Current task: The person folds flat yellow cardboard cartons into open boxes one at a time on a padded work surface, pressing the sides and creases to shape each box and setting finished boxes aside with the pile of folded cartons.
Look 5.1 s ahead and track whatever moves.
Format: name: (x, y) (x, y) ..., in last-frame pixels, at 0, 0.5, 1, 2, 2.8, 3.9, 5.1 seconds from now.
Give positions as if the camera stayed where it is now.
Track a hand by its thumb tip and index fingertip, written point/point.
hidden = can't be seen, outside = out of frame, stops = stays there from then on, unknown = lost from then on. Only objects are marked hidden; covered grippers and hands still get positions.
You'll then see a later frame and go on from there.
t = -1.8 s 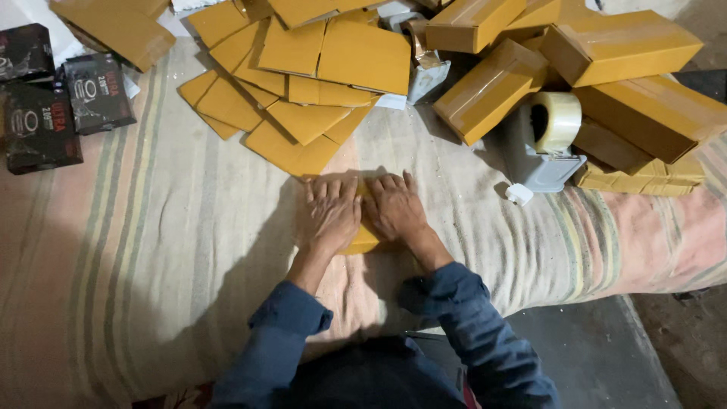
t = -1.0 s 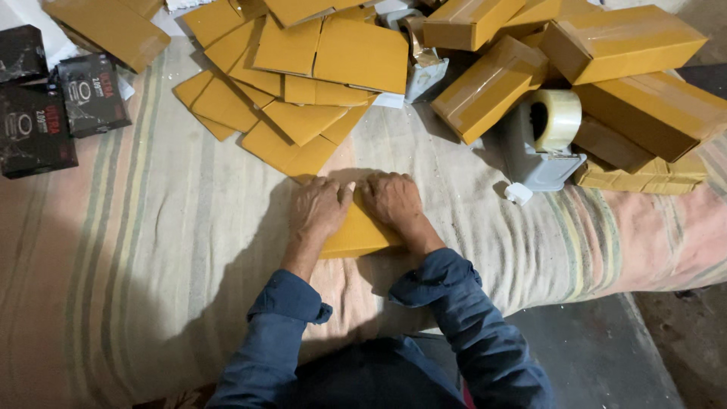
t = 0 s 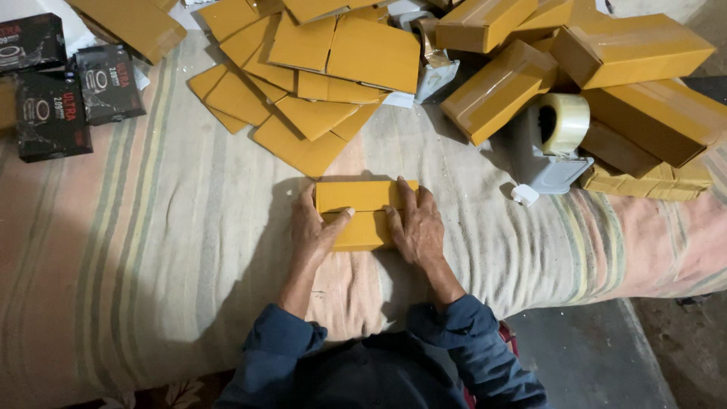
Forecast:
yellow cardboard carton: (365, 214) (368, 217) (379, 183) hidden hidden hidden hidden
yellow cardboard carton: (301, 148) (301, 148) (301, 148) (311, 144) (309, 227) (343, 207) (370, 201)
left hand: (351, 212)/(310, 184) (336, 211)/(320, 186) (311, 202)/(320, 189) (316, 139)/(325, 158) (254, 268)/(255, 251) (360, 272)/(259, 215) (326, 201)/(299, 163)
right hand: (388, 209)/(404, 179) (408, 207)/(429, 179) (429, 192)/(429, 181) (371, 241)/(371, 213) (387, 201)/(404, 187) (371, 230)/(386, 198) (414, 193)/(445, 147)

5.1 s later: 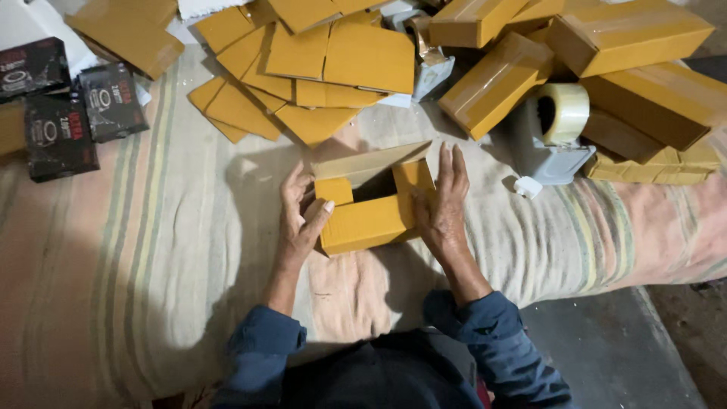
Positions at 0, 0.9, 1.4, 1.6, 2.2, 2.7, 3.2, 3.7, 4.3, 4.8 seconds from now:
left hand: (329, 205)/(301, 168) (317, 204)/(321, 192) (333, 189)/(326, 164) (354, 198)/(341, 169) (373, 182)/(361, 176) (374, 181)/(363, 176) (346, 187)/(337, 188) (349, 188)/(343, 186) (348, 187)/(343, 184) (356, 181)/(351, 177)
right hand: (416, 192)/(445, 144) (384, 190)/(405, 155) (346, 206)/(347, 170) (395, 175)/(402, 154) (400, 181)/(403, 172) (397, 181)/(407, 168) (398, 179)/(402, 164) (385, 172)/(389, 169) (394, 170)/(401, 168) (394, 171)/(398, 168)

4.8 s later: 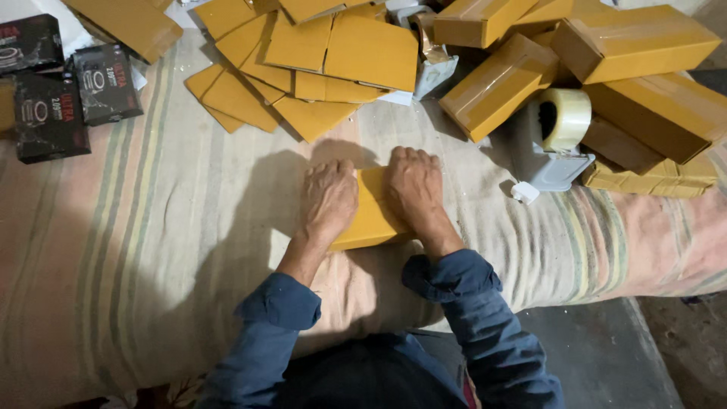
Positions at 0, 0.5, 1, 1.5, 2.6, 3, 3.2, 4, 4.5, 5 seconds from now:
left hand: (352, 177)/(347, 173) (361, 179)/(354, 175) (373, 251)/(361, 175) (366, 247)/(354, 179) (373, 228)/(341, 179) (358, 216)/(347, 181) (364, 202)/(350, 173) (355, 173)/(337, 175) (347, 187)/(308, 165) (335, 206)/(322, 171)
right hand: (392, 169)/(395, 166) (387, 163)/(394, 168) (360, 226)/(371, 169) (381, 245)/(395, 167) (385, 218)/(405, 170) (388, 203)/(412, 166) (381, 180)/(402, 162) (375, 167)/(392, 169) (382, 188)/(425, 152) (402, 193)/(421, 157)

